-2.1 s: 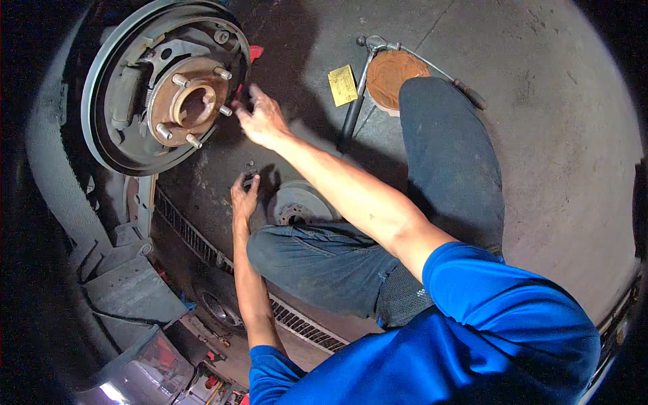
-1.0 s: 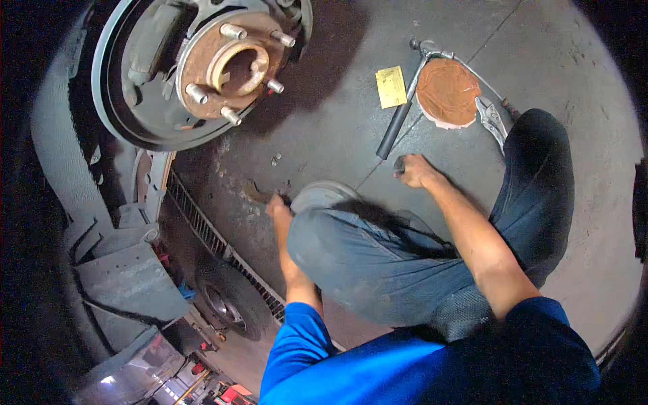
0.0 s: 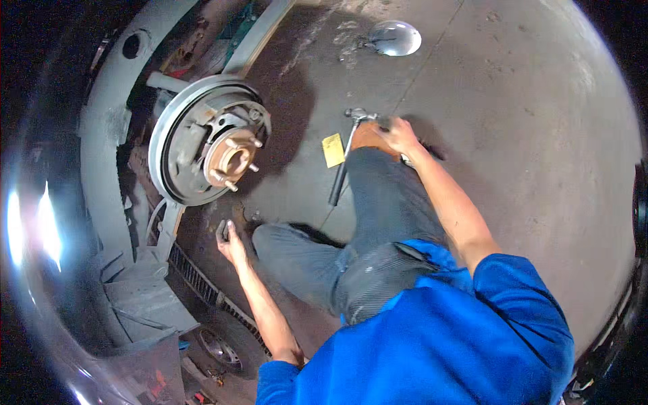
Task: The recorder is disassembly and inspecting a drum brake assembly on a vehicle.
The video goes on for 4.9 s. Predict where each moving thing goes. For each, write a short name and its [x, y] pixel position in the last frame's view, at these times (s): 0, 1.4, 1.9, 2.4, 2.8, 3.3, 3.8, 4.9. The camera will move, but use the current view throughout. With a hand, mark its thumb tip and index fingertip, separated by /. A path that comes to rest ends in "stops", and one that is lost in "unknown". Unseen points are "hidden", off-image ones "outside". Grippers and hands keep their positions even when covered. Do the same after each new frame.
silver locking pliers: [407, 159] [315, 157] [315, 149] [318, 142] [318, 140] [319, 137] [312, 131] [308, 125]
left hand: [231, 223]/[226, 222] [306, 162]/[312, 153] [307, 148]/[316, 140] [313, 142]/[322, 137] [312, 141]/[322, 136] [312, 137]/[320, 131] [320, 128]/[300, 129] [321, 132]/[290, 119]
right hand: [375, 137]/[383, 130] [363, 220]/[376, 203] [354, 209]/[354, 201] [357, 212]/[361, 196] [362, 201]/[361, 190] [359, 202]/[363, 180] [356, 174]/[339, 169] [348, 170]/[343, 170]

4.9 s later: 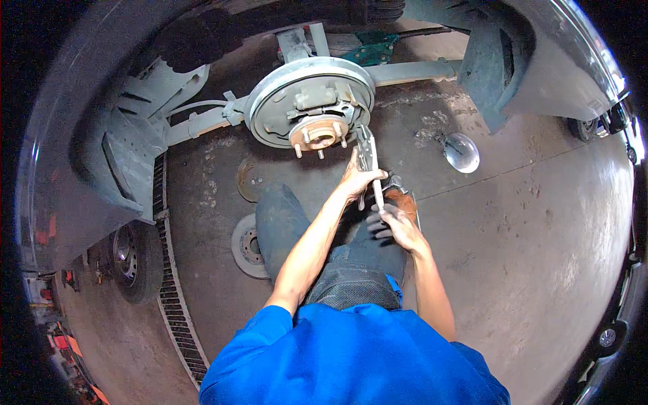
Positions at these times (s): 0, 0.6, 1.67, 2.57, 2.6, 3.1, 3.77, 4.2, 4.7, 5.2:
right hand: [380, 214]/[374, 211] [373, 232]/[377, 225] [379, 214]/[372, 195] [374, 209]/[368, 194] [374, 209]/[368, 194] [376, 210]/[371, 193] [372, 207]/[370, 198] [379, 213]/[382, 214] [378, 215]/[382, 214] [385, 210]/[381, 215]

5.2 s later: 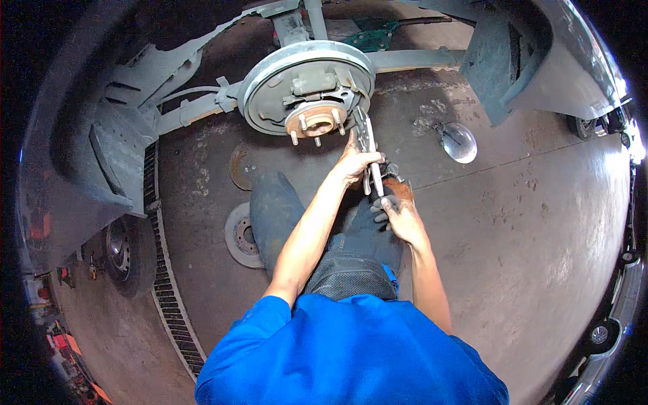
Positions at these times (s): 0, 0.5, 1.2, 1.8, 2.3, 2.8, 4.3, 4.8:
left hand: [381, 159]/[367, 129] [379, 160]/[365, 130] [377, 162]/[365, 130] [378, 161]/[362, 128] [378, 162]/[365, 129] [379, 161]/[367, 131] [342, 61]/[339, 64] unknown
right hand: [383, 200]/[379, 205] [380, 198]/[375, 202] [378, 200]/[374, 203] [374, 207]/[382, 213] [378, 208]/[382, 212] [376, 205]/[376, 212] [366, 179]/[373, 162] [361, 178]/[369, 163]

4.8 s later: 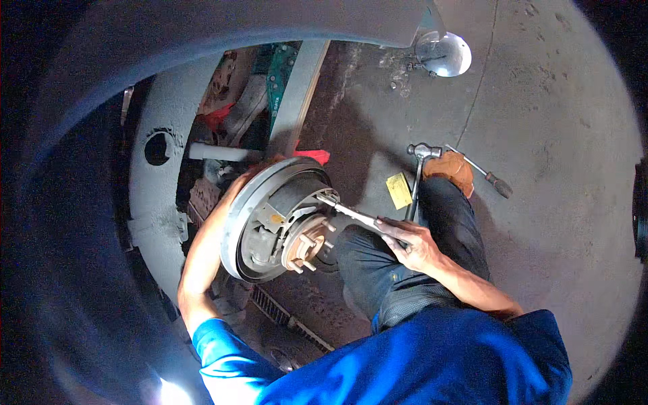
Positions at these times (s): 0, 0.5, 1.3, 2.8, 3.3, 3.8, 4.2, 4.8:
silver locking pliers: [359, 217] [360, 216] [360, 215] [371, 210] [397, 223] [394, 251] [398, 239] [405, 222]
right hand: [386, 240]/[379, 225] [388, 238]/[381, 223] [392, 237]/[382, 225] [389, 235]/[394, 230] [415, 246]/[416, 237] [390, 248]/[405, 241] [400, 238]/[406, 227] [405, 216]/[413, 199]

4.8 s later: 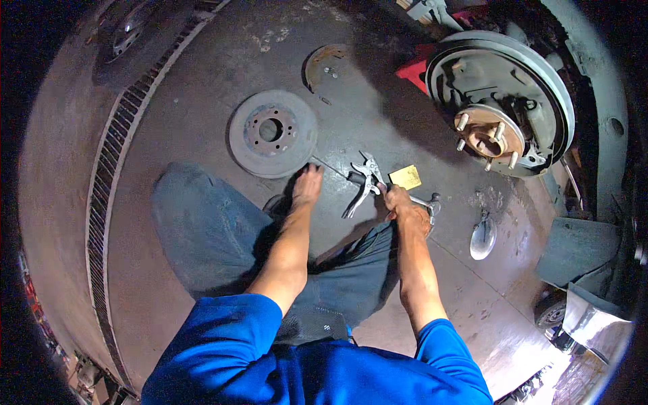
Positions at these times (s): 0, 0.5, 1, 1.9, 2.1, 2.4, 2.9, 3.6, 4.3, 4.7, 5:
brake shoe with lever and adjuster: [537, 159] [537, 159] [537, 159] [537, 159] [522, 174] [528, 183] [526, 185] [513, 169] [508, 167] [509, 164] [514, 168]
left hand: [317, 176]/[319, 167] [351, 130]/[358, 122] [368, 97]/[368, 88] [566, 166]/[559, 155] [585, 147]/[575, 135] [531, 124]/[519, 113] [590, 213]/[576, 200] [544, 106]/[540, 102] [418, 181]/[404, 189] [396, 170]/[393, 179] [413, 156]/[411, 161]
right hand: [379, 183]/[389, 191] [396, 187]/[395, 199] [378, 189]/[392, 198] [494, 167]/[498, 167] [492, 169]/[499, 166] [502, 175]/[500, 179] [500, 174]/[504, 177] [490, 169]/[493, 174] [477, 165]/[484, 164] [479, 164]/[488, 165] [498, 177]/[499, 182]

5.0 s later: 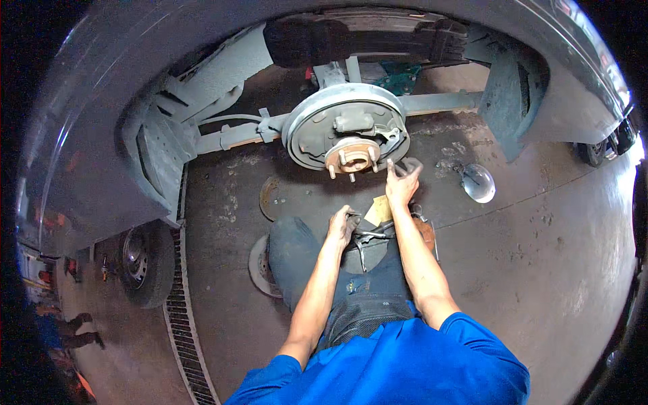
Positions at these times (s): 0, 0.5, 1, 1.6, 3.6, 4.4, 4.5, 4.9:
silver locking pliers: [361, 241] [361, 241] [361, 241] [361, 241] [332, 226] [334, 218] [340, 216] [353, 214]
brake shoe with lever and adjuster: [397, 143] [405, 149] [404, 157] [401, 181] [395, 183] stops
left hand: [349, 206]/[352, 209] [355, 194]/[360, 191] [371, 178]/[358, 179] [369, 196]/[365, 190] [338, 221]/[343, 225] [331, 203]/[342, 207] [339, 203]/[349, 206] [357, 202]/[364, 205]
right hand: [397, 159]/[405, 159] [396, 163]/[404, 162] [395, 168]/[401, 169] [387, 191]/[392, 193] [346, 243]/[353, 234] [389, 244]/[395, 242] [398, 240]/[395, 250] [408, 238]/[401, 249]

